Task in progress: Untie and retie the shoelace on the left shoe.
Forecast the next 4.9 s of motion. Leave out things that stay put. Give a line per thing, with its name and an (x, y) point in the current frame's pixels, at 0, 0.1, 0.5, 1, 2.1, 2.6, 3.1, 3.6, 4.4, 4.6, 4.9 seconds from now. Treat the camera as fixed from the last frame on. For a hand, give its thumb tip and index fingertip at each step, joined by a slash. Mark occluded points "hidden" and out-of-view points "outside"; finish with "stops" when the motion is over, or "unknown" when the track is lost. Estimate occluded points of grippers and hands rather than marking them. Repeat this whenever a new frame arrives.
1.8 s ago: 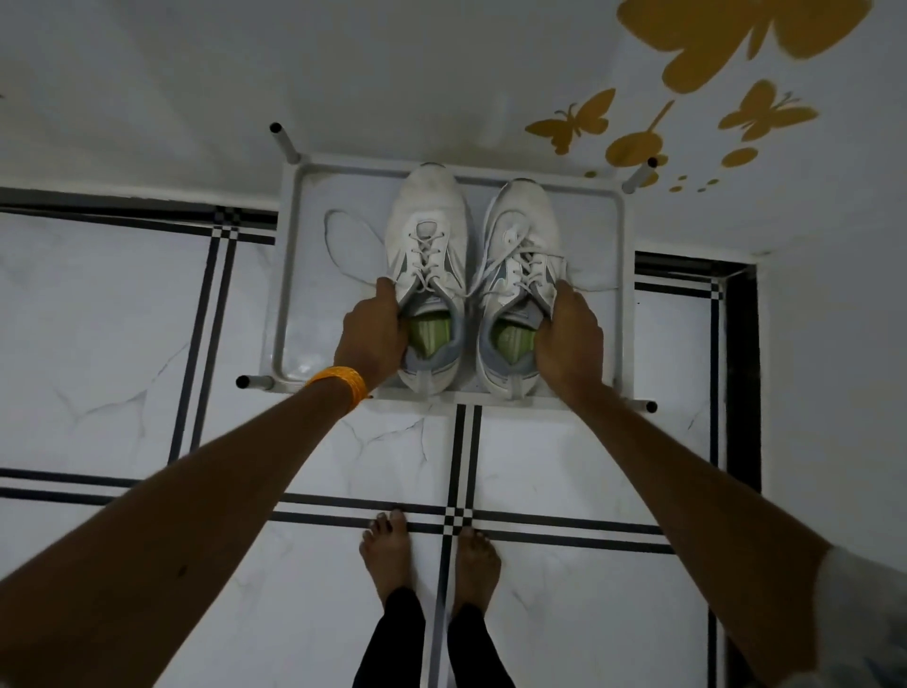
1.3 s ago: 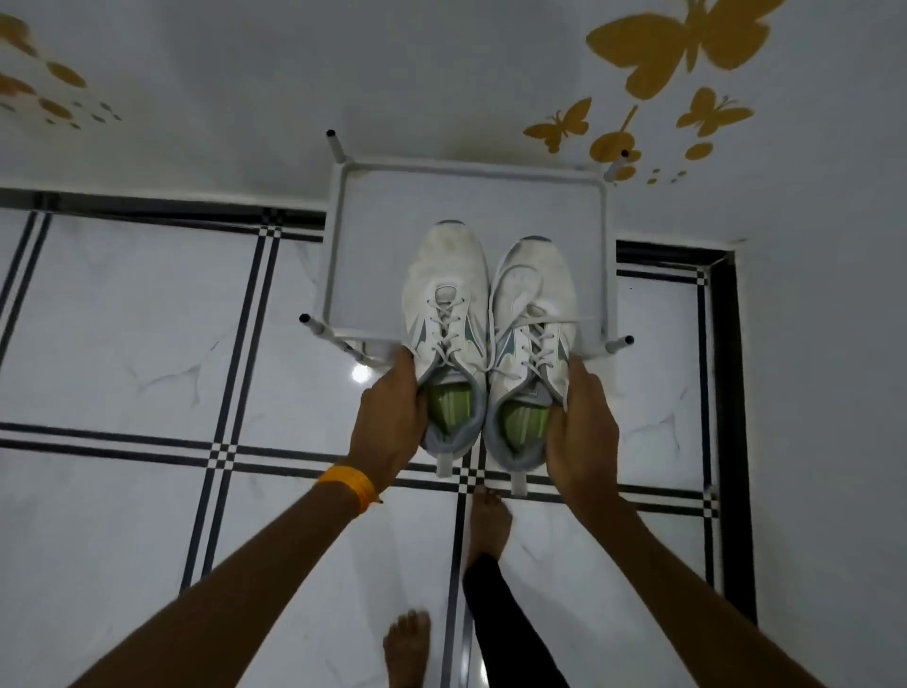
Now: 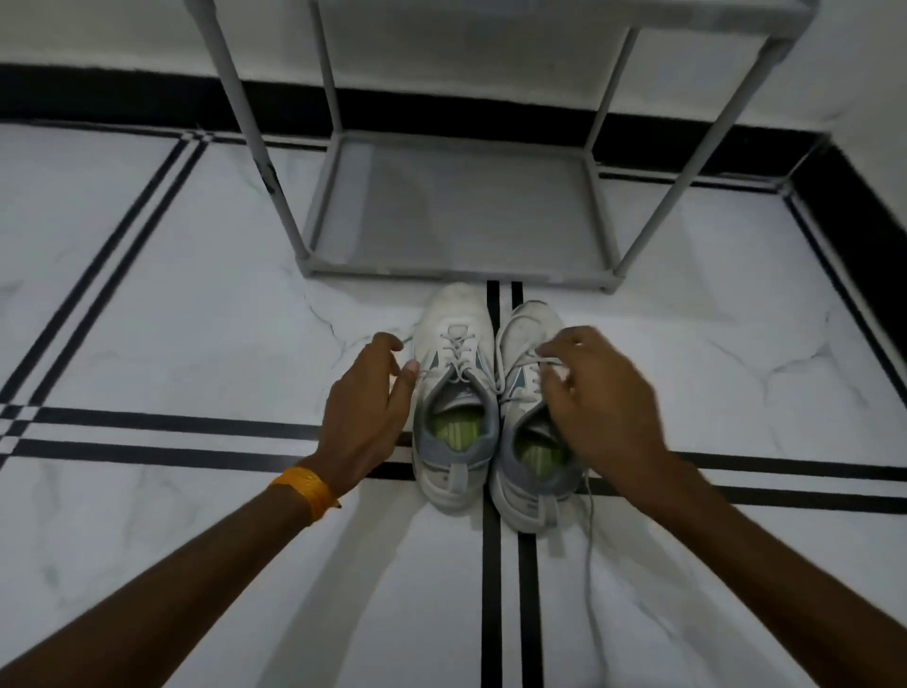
white sneaker with green insole: (455, 394) (456, 400) (452, 406) (450, 415) (442, 470) (440, 463) (439, 471) (442, 456) (437, 438) (439, 424) (437, 416)
left hand: (416, 359)/(407, 353) (441, 365)/(441, 363) (431, 372)/(422, 390) (455, 399)/(428, 398) (521, 296)/(493, 283) (487, 181)/(468, 228) (463, 277)/(452, 208) (481, 232)/(448, 211) (322, 254)/(322, 236) (232, 342)/(229, 327) (322, 374)/(316, 348)
right hand: (545, 368)/(544, 348) (498, 385)/(488, 378) (502, 383)/(497, 398) (456, 401)/(496, 402) (463, 164)/(508, 212) (484, 240)/(475, 202) (472, 68)/(468, 116) (513, 144)/(503, 145) (547, 255)/(561, 262) (613, 337)/(626, 326) (560, 376)/(567, 355)

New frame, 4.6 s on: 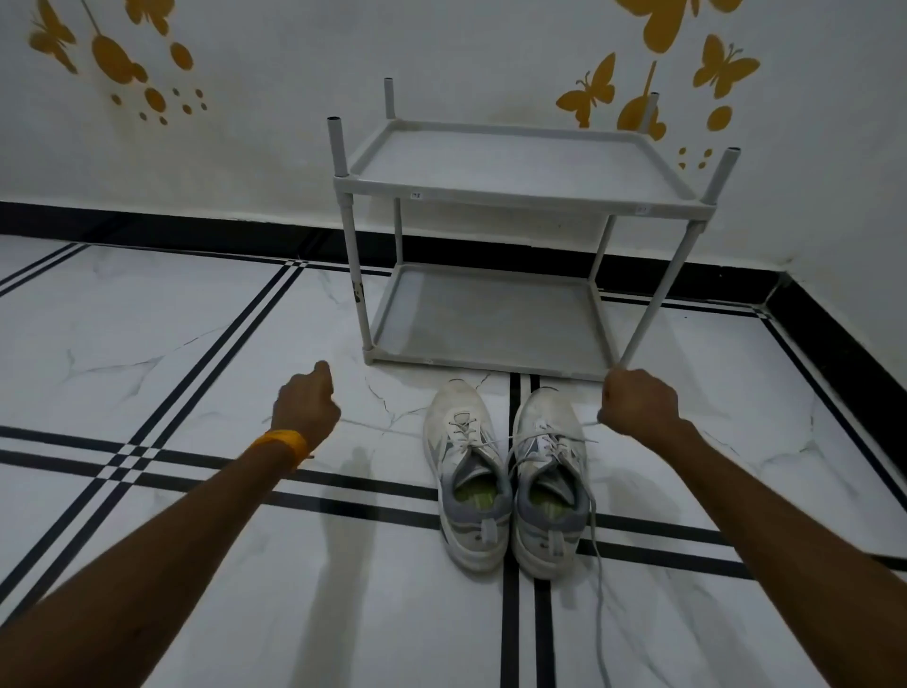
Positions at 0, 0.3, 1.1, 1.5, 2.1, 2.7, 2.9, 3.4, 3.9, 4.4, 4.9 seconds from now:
left hand: (325, 400)/(324, 389) (381, 432)/(377, 414) (441, 443)/(430, 458) (442, 450)/(429, 466) (439, 442)/(427, 464) (461, 416)/(468, 408) (467, 417)/(471, 402) (472, 423)/(471, 416) (479, 432)/(470, 419) (475, 427)/(471, 427) (468, 432)/(468, 442)
right hand: (605, 414)/(616, 405) (567, 445)/(573, 430) (514, 461)/(512, 466) (512, 475)/(510, 478) (478, 423)/(466, 430) (482, 418)/(472, 410) (476, 421)/(472, 411) (470, 436)/(467, 419) (474, 440)/(456, 414) (480, 437)/(481, 430) (486, 432)/(484, 430)

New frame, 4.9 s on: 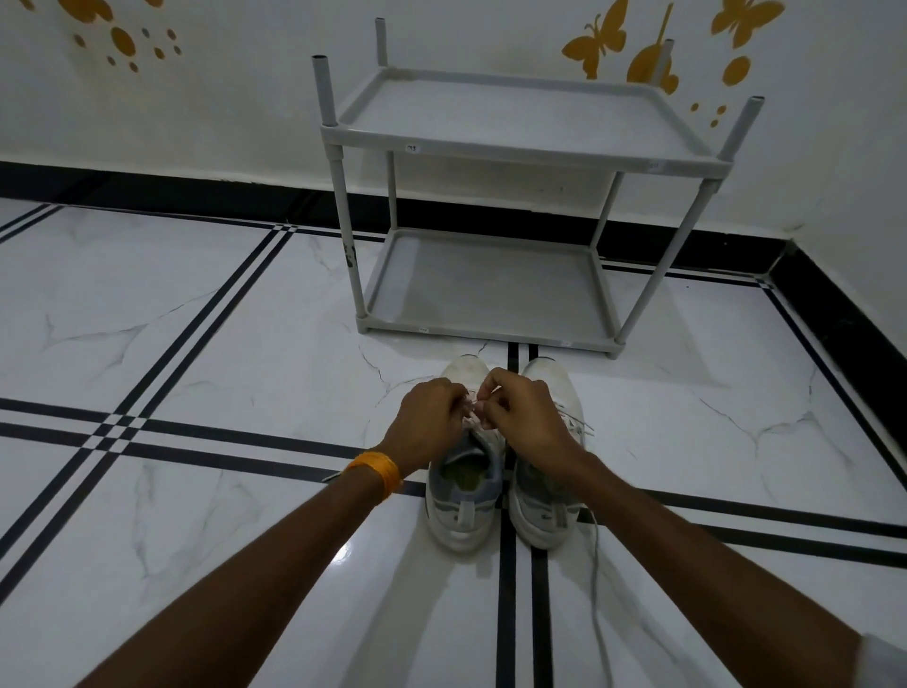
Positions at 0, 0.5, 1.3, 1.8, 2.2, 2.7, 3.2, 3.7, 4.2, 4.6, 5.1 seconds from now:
white sneaker with green insole: (465, 452) (465, 455) (456, 450) (453, 452) (455, 453) (455, 453) (455, 448) (453, 446) (454, 447) (457, 452) (445, 451)
left hand: (466, 402)/(466, 412) (464, 400)/(468, 407) (425, 402)/(419, 428) (417, 408)/(420, 430) (415, 412)/(415, 436) (449, 416)/(447, 405) (442, 413)/(436, 408) (430, 435)/(437, 408) (422, 438)/(429, 418) (422, 440)/(430, 421) (406, 439)/(410, 416)
right hand: (485, 401)/(483, 400) (482, 427)/(476, 399) (528, 422)/(523, 425) (532, 443)/(526, 432) (531, 446)/(524, 431) (467, 458)/(459, 401) (499, 427)/(504, 442) (518, 451)/(514, 437) (525, 445)/(522, 439) (530, 447)/(526, 439) (508, 449)/(501, 436)

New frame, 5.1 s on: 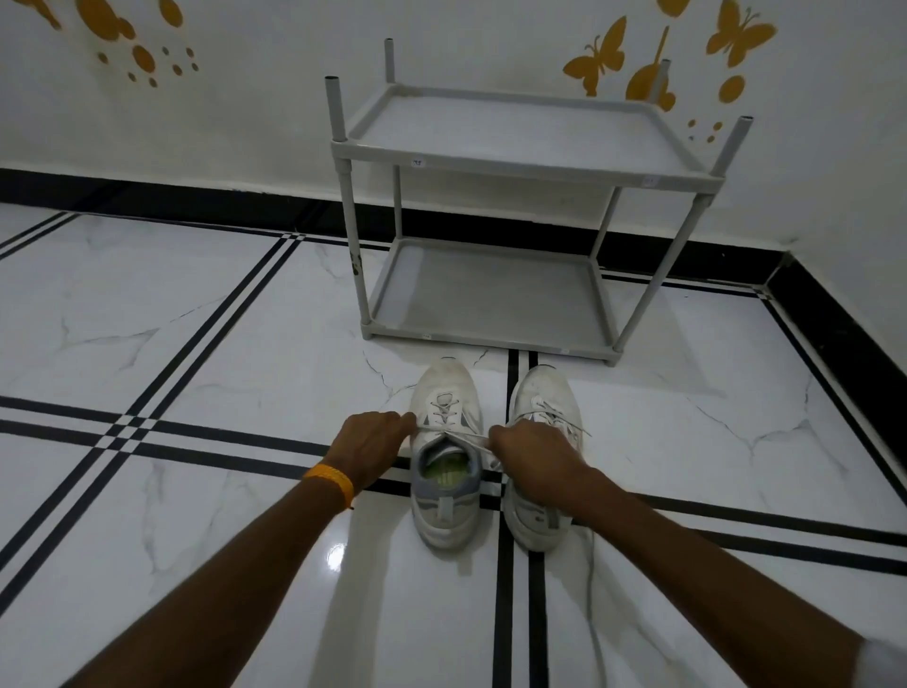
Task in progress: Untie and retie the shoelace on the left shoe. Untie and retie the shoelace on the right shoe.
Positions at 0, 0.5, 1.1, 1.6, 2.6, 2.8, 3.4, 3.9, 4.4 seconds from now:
white sneaker with green insole: (446, 450) (426, 446) (443, 440) stops
white sneaker with green insole: (541, 457) (543, 455) (527, 449) (515, 460) (524, 465) stops
left hand: (409, 442)/(413, 419) (435, 395)/(437, 373) (518, 425)/(510, 437) (519, 446)/(491, 436) (580, 412)/(564, 397) (555, 365)/(535, 357) (540, 364)/(534, 336) (549, 345)/(529, 323) (539, 339)/(538, 348)
right hand: (508, 452)/(501, 439) (497, 419)/(501, 424) (554, 436)/(557, 448) (522, 446)/(562, 447) (548, 303)/(578, 319) (521, 298)/(534, 307) (573, 287)/(573, 315) (580, 302)/(576, 301) (527, 348)/(539, 350)

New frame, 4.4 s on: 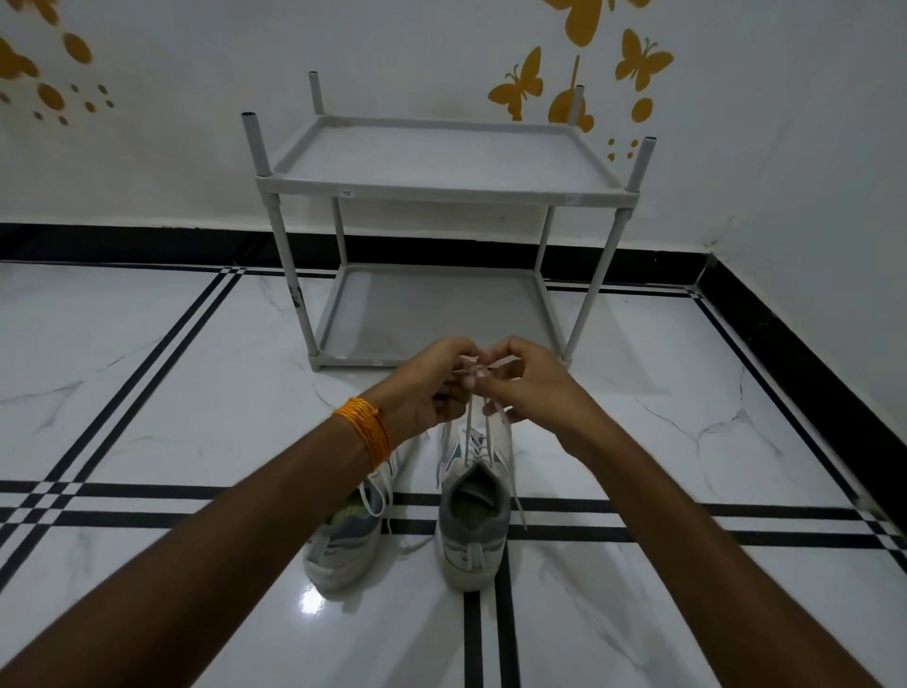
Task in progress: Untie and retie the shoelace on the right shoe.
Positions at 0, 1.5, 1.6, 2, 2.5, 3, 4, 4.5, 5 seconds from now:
left hand: (479, 359)/(476, 369) (451, 464)/(449, 452) (444, 472)/(446, 453) (438, 470)/(438, 461) (431, 469)/(424, 477) (449, 432)/(461, 435) (473, 439)/(473, 432) (475, 439)/(467, 444) (468, 441)/(465, 444)
right hand: (465, 371)/(479, 370) (520, 460)/(522, 467) (533, 474)/(530, 475) (515, 476)/(520, 489) (470, 453)/(469, 447) (462, 446)/(461, 427) (477, 453)/(460, 438) (478, 457)/(458, 440) (474, 449)/(469, 445)

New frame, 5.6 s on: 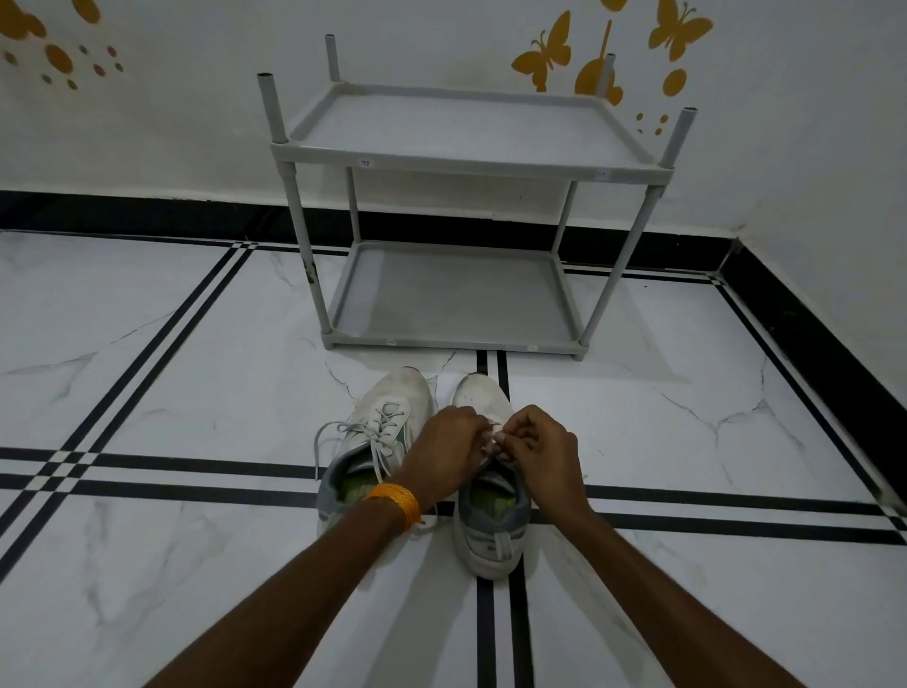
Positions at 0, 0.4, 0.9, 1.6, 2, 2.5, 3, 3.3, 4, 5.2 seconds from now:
white sneaker with green insole: (489, 474) (489, 473) (487, 470) (485, 468) (465, 473) (471, 476) (470, 476) (470, 476) (472, 479) (467, 473)
left hand: (489, 436)/(485, 441) (486, 427)/(490, 440) (474, 421)/(482, 418) (435, 430)/(444, 428) (429, 434)/(425, 407) (412, 445)/(424, 433) (410, 445)/(419, 427) (410, 446)/(417, 436) (451, 449)/(448, 445) (382, 422)/(354, 382)
right hand: (502, 433)/(507, 431) (488, 437)/(488, 418) (497, 425)/(508, 434) (538, 457)/(550, 475) (524, 481)/(535, 485) (533, 484)/(537, 500) (553, 538)/(551, 522) (536, 496)/(532, 479) (500, 443)/(497, 467) (462, 476)/(498, 456)

